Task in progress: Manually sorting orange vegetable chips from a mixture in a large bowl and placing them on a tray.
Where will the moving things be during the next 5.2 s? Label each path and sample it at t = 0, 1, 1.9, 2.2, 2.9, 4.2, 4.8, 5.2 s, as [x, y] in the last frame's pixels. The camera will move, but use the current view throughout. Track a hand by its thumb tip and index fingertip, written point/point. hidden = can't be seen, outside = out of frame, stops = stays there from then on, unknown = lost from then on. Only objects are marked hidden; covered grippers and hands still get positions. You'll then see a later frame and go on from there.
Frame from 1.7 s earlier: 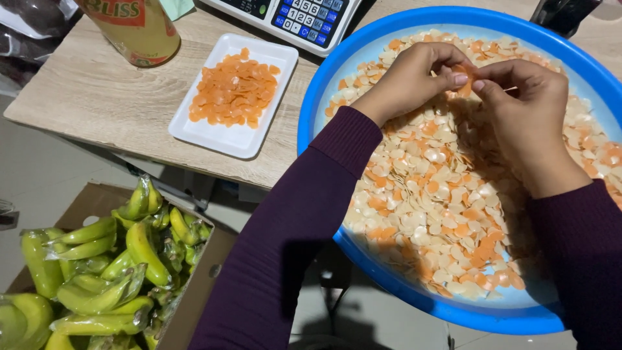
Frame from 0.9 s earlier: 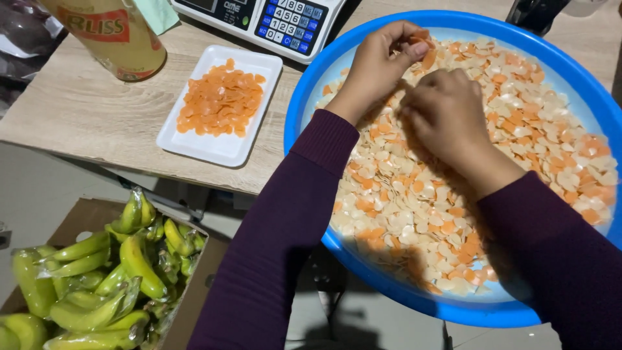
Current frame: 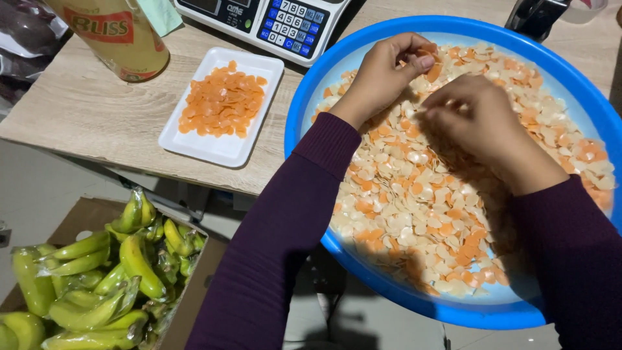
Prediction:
small bunch of orange chips: [431, 62] [430, 65] [441, 66] [443, 73] hidden hidden hidden hidden
left hand: [432, 60]/[435, 57] [433, 65]/[435, 61] [443, 68]/[446, 62] [447, 72]/[449, 68] [477, 101]/[476, 94] [249, 52]/[251, 53] [407, 33]/[412, 34] [444, 87]/[451, 69]
right hand: [429, 111]/[426, 107] [414, 128]/[418, 124] [454, 86]/[457, 87] [464, 78]/[462, 79] [484, 68]/[456, 75] outside/[618, 24] [541, 58]/[539, 59] [503, 92]/[506, 79]

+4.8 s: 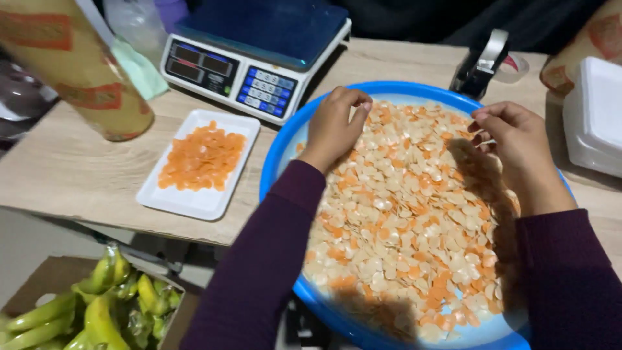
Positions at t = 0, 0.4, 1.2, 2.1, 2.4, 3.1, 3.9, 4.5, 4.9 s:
left hand: [365, 100]/[369, 100] [401, 143]/[406, 127] [370, 139]/[377, 139] [379, 158]/[387, 148] [385, 154]/[387, 149] [384, 156]/[386, 147] [395, 143]/[400, 139] [396, 142]/[403, 137] [406, 149]/[408, 143]
right hand: [478, 118]/[476, 119] [453, 145]/[455, 134] [434, 158]/[445, 136] [404, 162]/[400, 152] [403, 167]/[403, 160] [401, 164]/[397, 155] [408, 142]/[404, 136] [401, 145]/[403, 133] [403, 145]/[406, 132]

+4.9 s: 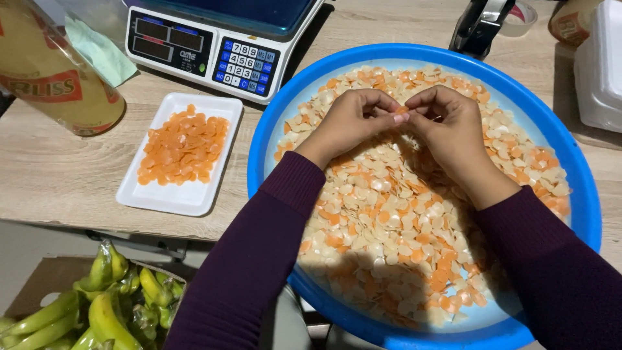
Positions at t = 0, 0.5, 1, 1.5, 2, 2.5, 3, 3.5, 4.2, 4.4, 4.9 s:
small bunch of orange chips: [401, 113] [387, 103] [394, 116] [394, 122] [390, 119] [393, 116] [389, 113] [398, 111] stops
left hand: [405, 121]/[406, 114] [387, 111]/[389, 106] [391, 118]/[394, 113] [394, 123]/[394, 116] [386, 120]/[386, 117] [392, 117]/[393, 112] [387, 118]/[388, 113] [395, 113]/[396, 105] [388, 109]/[391, 106] [389, 108]/[390, 104] [387, 110]/[390, 110]
right hand: [401, 116]/[404, 101] [395, 140]/[390, 132] [400, 118]/[400, 112] [400, 121]/[401, 106] [397, 134]/[396, 128] [401, 120]/[397, 111] [403, 128]/[401, 121] [406, 112]/[404, 105] [412, 128]/[411, 123] [405, 156]/[409, 148] [414, 126]/[416, 135]

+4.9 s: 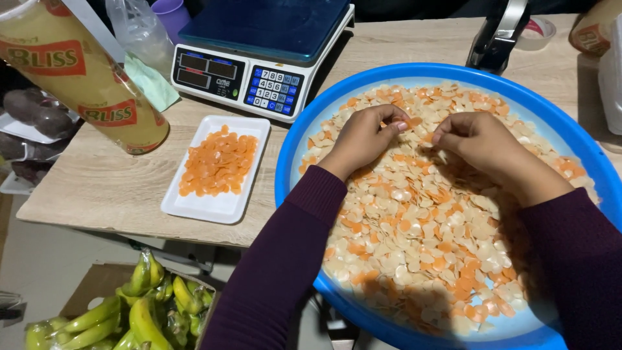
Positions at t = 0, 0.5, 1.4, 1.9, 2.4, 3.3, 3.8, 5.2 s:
left hand: [405, 124]/[408, 124] [406, 124]/[409, 121] [405, 125]/[410, 121] [405, 124]/[409, 121] [406, 123]/[409, 120] [414, 134]/[416, 134] [414, 131]/[417, 130] [415, 129]/[416, 122]
right hand: [432, 138]/[434, 147] [421, 160]/[422, 158] [418, 153]/[417, 147] [412, 162]/[413, 155] [412, 162]/[405, 156] [430, 126]/[424, 122] [425, 125]/[423, 120] [419, 128]/[416, 124]

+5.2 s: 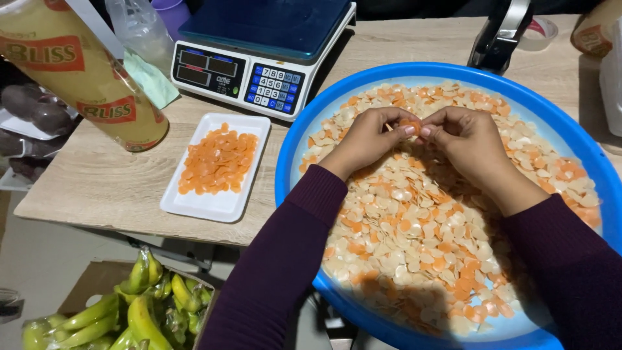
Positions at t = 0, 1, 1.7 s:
right hand: [420, 128]/[417, 124] [418, 168]/[415, 160] [428, 131]/[429, 130]

